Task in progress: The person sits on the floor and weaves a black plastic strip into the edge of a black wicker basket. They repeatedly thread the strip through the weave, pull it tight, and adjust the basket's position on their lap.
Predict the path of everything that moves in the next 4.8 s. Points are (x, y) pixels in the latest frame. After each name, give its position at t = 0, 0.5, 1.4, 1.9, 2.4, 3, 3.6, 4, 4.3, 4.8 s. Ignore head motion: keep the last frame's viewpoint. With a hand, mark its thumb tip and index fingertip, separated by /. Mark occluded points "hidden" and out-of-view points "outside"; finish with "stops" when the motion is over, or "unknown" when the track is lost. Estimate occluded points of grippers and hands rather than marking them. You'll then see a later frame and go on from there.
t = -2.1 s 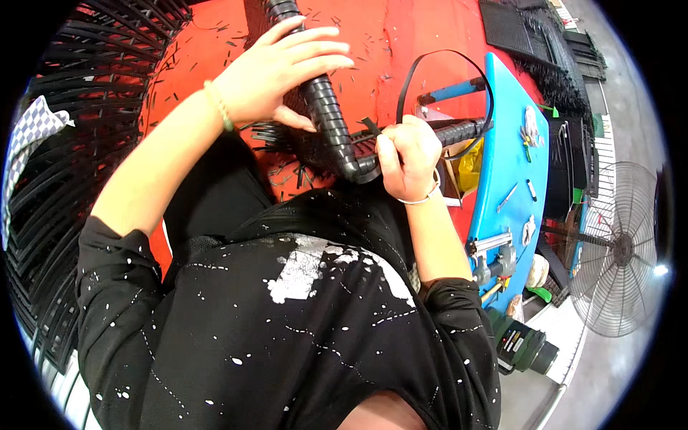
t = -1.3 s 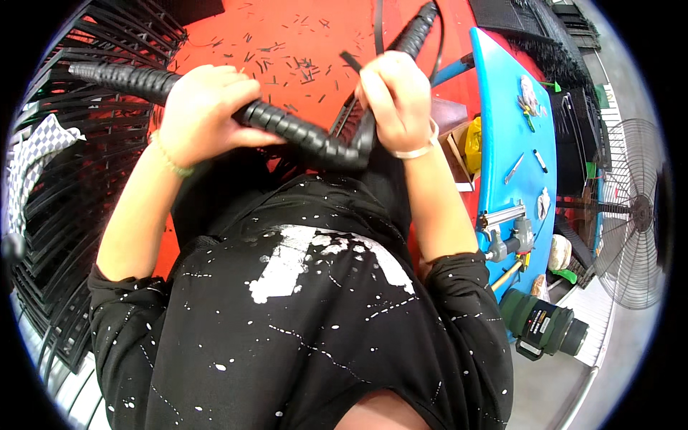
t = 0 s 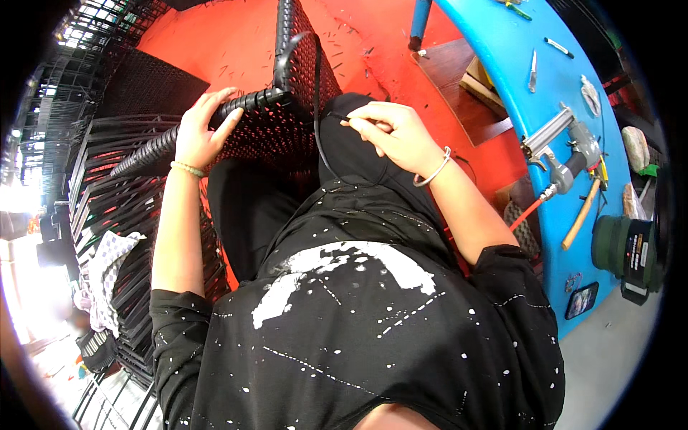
black wicker basket: (269, 118) (269, 122) (261, 133) (257, 130) (217, 136) (214, 139) (214, 133) (214, 133) (257, 126) (239, 128)
black plastic strip: (318, 129) (315, 128) (303, 123) (298, 108) (356, 73) (308, 101) (278, 68) (227, 38) (334, 37) (361, 43)
left hand: (239, 114)/(233, 92) (274, 94)/(265, 81) (260, 100)/(242, 71) (277, 69)/(273, 78) (294, 136)/(293, 120) (300, 123)/(297, 113) (281, 125)/(283, 112) (255, 95)/(255, 84) (256, 113)/(228, 86) (192, 123)/(185, 131)
right hand: (356, 126)/(348, 123) (347, 134)/(341, 136) (360, 113)/(351, 105) (332, 130)/(324, 122) (342, 121)/(336, 117) (338, 122)/(331, 120) (333, 108)/(327, 104) (296, 89)/(298, 78) (308, 58)/(306, 59) (260, 76)/(269, 71)

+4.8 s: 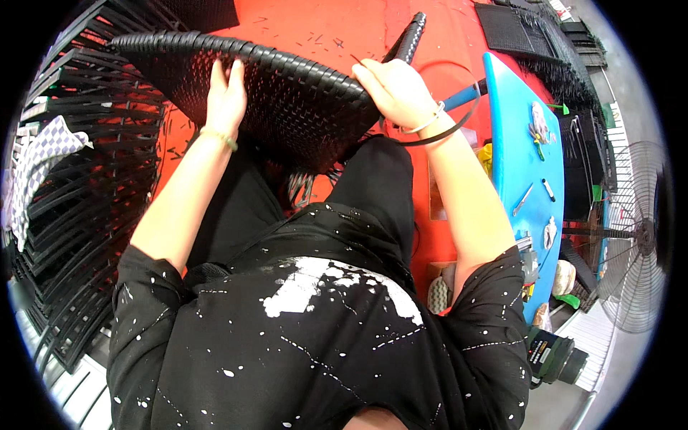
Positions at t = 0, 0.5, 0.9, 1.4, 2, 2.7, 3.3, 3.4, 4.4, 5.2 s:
black wicker basket: (285, 102) (322, 67) (338, 61) (346, 66) (334, 86) stops
black plastic strip: (457, 127) (461, 6) (442, 54) (424, 97) (408, 134) (390, 137) (399, 140) (398, 142) (364, 117) (348, 88)
left hand: (238, 60)/(215, 60) (301, 33)/(295, 24) (318, 136)/(302, 124) (311, 123)/(300, 110) (229, 103)/(232, 87) (266, 133)/(266, 123) (300, 145)/(297, 140) (304, 144)/(302, 138) (367, 126)/(355, 126) (311, 38)/(319, 52)
right hand: (355, 77)/(359, 76) outside/(380, 2) outside outside (404, 120)/(395, 118) (399, 164)/(398, 165) (418, 157)/(415, 160) (413, 160)/(410, 163) (377, 112)/(368, 108) (378, 121)/(372, 127)

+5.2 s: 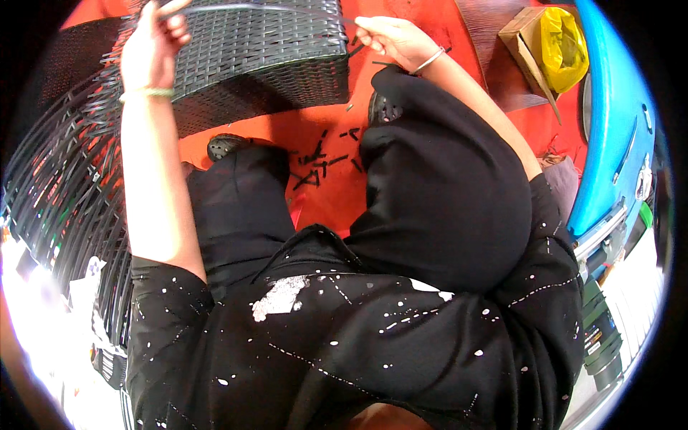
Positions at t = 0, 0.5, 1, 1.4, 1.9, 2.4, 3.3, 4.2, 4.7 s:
black plastic strip: (269, 9) (229, 47) (287, 26) (328, 37) (338, 31) (336, 40) (353, 46) (342, 53) (343, 53)
left hand: (149, 9)/(183, 3) (130, 83)/(154, 65) (295, 9)/(324, 19) (277, 28)/(264, 5) (263, 54)/(267, 54) (317, 41)/(316, 41) (311, 75)/(313, 46) (309, 72)/(310, 46) (268, 87)/(258, 58)
right hand: (358, 23)/(353, 35) (387, 21)/(380, 21) (341, 30)/(333, 36) (364, 39)/(361, 44) (387, 30)/(378, 23) (353, 36)/(353, 44) (360, 43)/(365, 50) (340, 51)/(343, 55) (345, 55)/(352, 59)

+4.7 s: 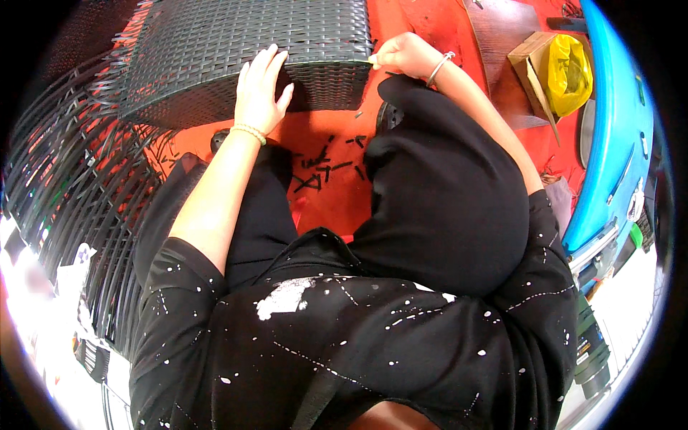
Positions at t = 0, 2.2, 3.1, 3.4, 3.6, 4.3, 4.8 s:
black plastic strip: (369, 60) (381, 62) (438, 56) (465, 17) outside (505, 75) (486, 73)
right hand: (372, 63)/(377, 67) (387, 59)/(387, 69) (457, 78)/(458, 74) (348, 320)/(350, 318) (338, 285)/(339, 277) (327, 324)/(330, 316) (329, 337)/(325, 321)

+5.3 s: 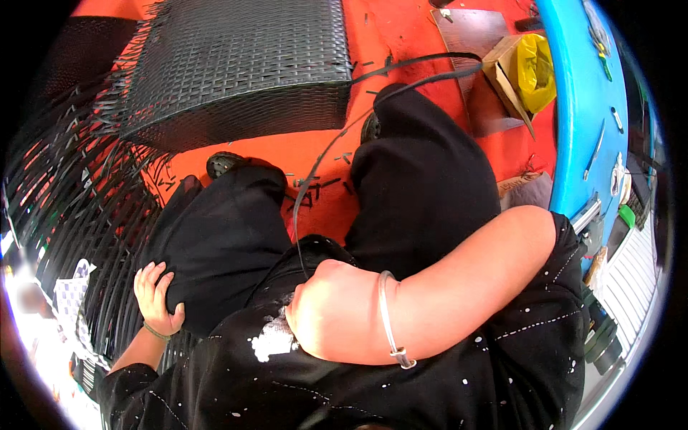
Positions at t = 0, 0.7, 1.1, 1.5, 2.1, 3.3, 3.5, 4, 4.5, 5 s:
black plastic strip: (441, 76) (433, 78) (432, 80) (428, 79) (447, 127) (476, 134) (408, 83) (366, 85) (359, 79) (356, 84)
right hand: (329, 329)/(324, 314) (325, 323)/(316, 306) (324, 322)/(319, 308) (327, 315)/(324, 302) (261, 205)/(269, 194) (483, 81)/(479, 78) (427, 82)/(429, 82) (377, 104)/(381, 103) (364, 85)/(366, 96) (363, 78)/(360, 78)

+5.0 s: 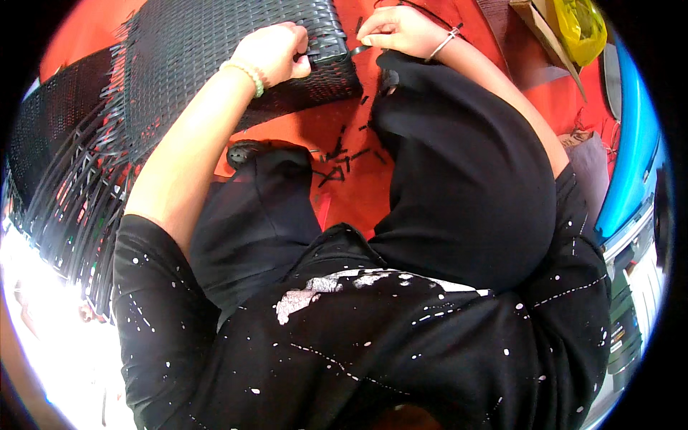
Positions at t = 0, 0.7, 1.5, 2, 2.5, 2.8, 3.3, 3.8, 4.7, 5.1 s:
black plastic strip: (360, 49) (349, 51) (346, 47) (347, 49) (343, 51) (342, 51) (345, 48) (337, 52) (339, 51) (329, 50)
left hand: (301, 58)/(296, 47) (308, 54)/(305, 47) (320, 51)/(315, 41) (315, 51)/(310, 45) (320, 50)/(316, 44) (325, 49)/(318, 48) (331, 50)/(324, 41) (300, 59)/(293, 54) (322, 54)/(313, 43) (320, 55)/(316, 44)
right hand: (368, 42)/(365, 41) (356, 50)/(356, 51) (356, 48)/(353, 47) (356, 50)/(356, 47) (357, 48)/(355, 43) (357, 49)/(355, 43) (356, 48)/(355, 45) (355, 52)/(355, 48) (355, 47)/(354, 44) (339, 47)/(340, 40)

